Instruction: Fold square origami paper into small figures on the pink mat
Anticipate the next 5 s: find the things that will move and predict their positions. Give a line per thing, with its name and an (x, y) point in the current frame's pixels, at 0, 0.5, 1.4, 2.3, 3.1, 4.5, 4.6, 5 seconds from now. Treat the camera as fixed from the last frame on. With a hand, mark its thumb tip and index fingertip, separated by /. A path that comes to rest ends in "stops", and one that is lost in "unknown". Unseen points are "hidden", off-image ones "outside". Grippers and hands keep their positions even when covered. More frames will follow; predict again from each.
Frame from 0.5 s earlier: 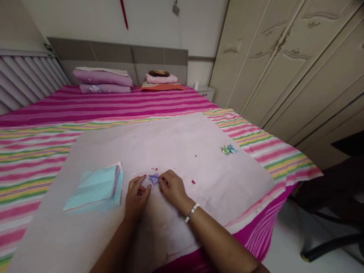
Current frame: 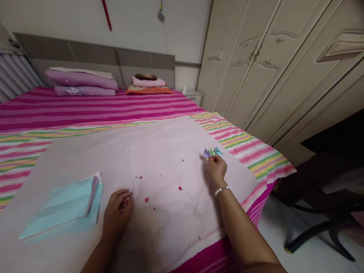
light blue paper sheet: (63, 205) (63, 205) (63, 205) (63, 205) (63, 205) (79, 184) (77, 188) (83, 201)
pale yellow paper sheet: hidden hidden hidden hidden hidden (92, 195) (98, 200) (101, 207)
left hand: (132, 198)/(132, 195) (132, 198)/(133, 196) (133, 198)/(133, 196) (40, 238)/(42, 230) (82, 220)/(70, 205) (79, 208)/(96, 200) (86, 208)/(99, 207) (103, 216)/(103, 216)
right hand: (211, 157)/(209, 159) (216, 154)/(215, 155) (224, 151)/(224, 149) (119, 209)/(114, 213) (96, 215)/(87, 209) (94, 202)/(87, 204) (98, 199)/(88, 204) (78, 228)/(79, 215)

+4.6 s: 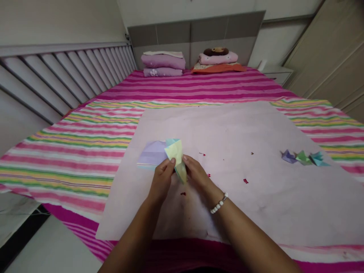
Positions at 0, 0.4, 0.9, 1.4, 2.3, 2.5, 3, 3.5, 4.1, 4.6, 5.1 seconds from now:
light blue paper sheet: (170, 143) (172, 153) (179, 159) (155, 162) (105, 150) (138, 148) (175, 159) (198, 169) (198, 170) (191, 163) (190, 165)
pale yellow paper sheet: (176, 157) (178, 162) (187, 176) (181, 165) (158, 151) (163, 151) (155, 152) stops
left hand: (176, 158)/(182, 162) (182, 170)/(182, 169) (185, 172)/(184, 164) (152, 163)/(153, 163) (104, 152)/(101, 155) (136, 149)/(135, 150) (173, 160)/(174, 159) (197, 172)/(188, 155) (198, 164)/(196, 166) (196, 165)/(194, 164) (192, 165)/(193, 163)
right hand: (183, 156)/(174, 157) (176, 169)/(170, 162) (184, 162)/(176, 167) (182, 166)/(178, 164) (157, 150)/(157, 148) (161, 152)/(163, 152) (185, 159)/(181, 155) (203, 164)/(203, 163) (202, 167)/(200, 167) (206, 169)/(205, 158) (198, 177)/(197, 173)

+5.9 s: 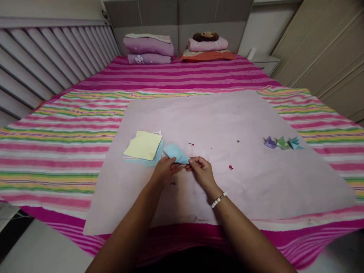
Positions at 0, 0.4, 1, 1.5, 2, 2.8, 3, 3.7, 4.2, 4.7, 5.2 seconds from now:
light blue paper sheet: (176, 153) (178, 153) (179, 152) (182, 155) (173, 151) (181, 150) (180, 150) (182, 152) (189, 166) (188, 165) (185, 166)
left hand: (177, 158)/(178, 155) (180, 157)/(182, 155) (181, 158)/(180, 153) (184, 160)/(184, 156) (180, 158)/(177, 156) (185, 156)/(181, 158) (185, 156)/(180, 158) (182, 155)/(181, 156) (188, 166)/(188, 165) (186, 164)/(181, 158) (183, 165)/(183, 159)
right hand: (189, 160)/(189, 162) (191, 158)/(191, 161) (189, 167)/(189, 162) (188, 164)/(189, 154) (187, 169)/(186, 158) (189, 159)/(192, 162) (188, 159)/(194, 162) (188, 162)/(190, 163) (192, 161)/(193, 160) (194, 160)/(194, 154) (192, 162)/(192, 157)

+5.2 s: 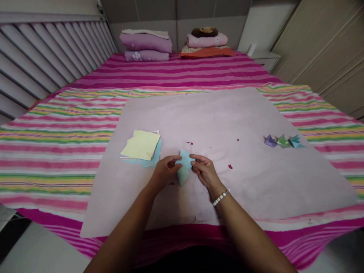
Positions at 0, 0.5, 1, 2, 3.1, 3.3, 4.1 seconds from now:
light blue paper sheet: (184, 166) (182, 167) (179, 172) (178, 168) (183, 166) (186, 169) (180, 172)
left hand: (182, 165)/(182, 159) (180, 165)/(181, 164) (180, 164)/(176, 167) (177, 158)/(173, 163) (164, 151)/(174, 156) (160, 155)/(166, 157) (176, 165)/(173, 167)
right hand: (191, 162)/(190, 156) (186, 168)/(186, 155) (186, 164)/(187, 167) (188, 161)/(187, 165) (183, 167)/(188, 170) (187, 169)/(188, 168) (188, 165)/(187, 155)

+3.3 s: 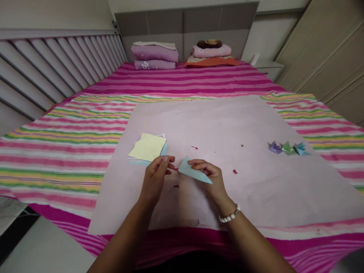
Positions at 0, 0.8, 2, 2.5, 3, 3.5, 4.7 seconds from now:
left hand: (167, 157)/(173, 159) (183, 167)/(179, 168) (186, 170)/(188, 166) (184, 167)/(184, 165) (187, 171)/(181, 168) (188, 173)/(185, 167) (195, 181)/(186, 160)
right hand: (192, 172)/(194, 170) (194, 167)/(193, 158) (191, 169)/(189, 155) (190, 173)/(186, 162) (197, 165)/(191, 166) (194, 171)/(192, 168) (196, 173)/(195, 168)

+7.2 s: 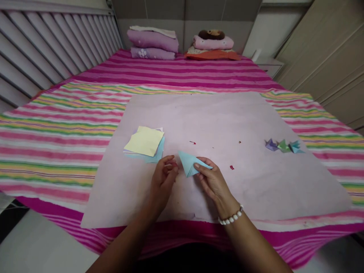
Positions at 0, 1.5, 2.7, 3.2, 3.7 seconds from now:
light blue paper sheet: (191, 163) (186, 170) (189, 170) (193, 171) (198, 180)
left hand: (178, 169)/(174, 157) (177, 163)/(172, 175) (179, 165)/(182, 162) (181, 168)/(186, 159) (187, 177)/(192, 169)
right hand: (195, 164)/(197, 159) (188, 173)/(188, 169) (191, 168)/(187, 166) (194, 164)/(193, 168) (190, 170)/(189, 174)

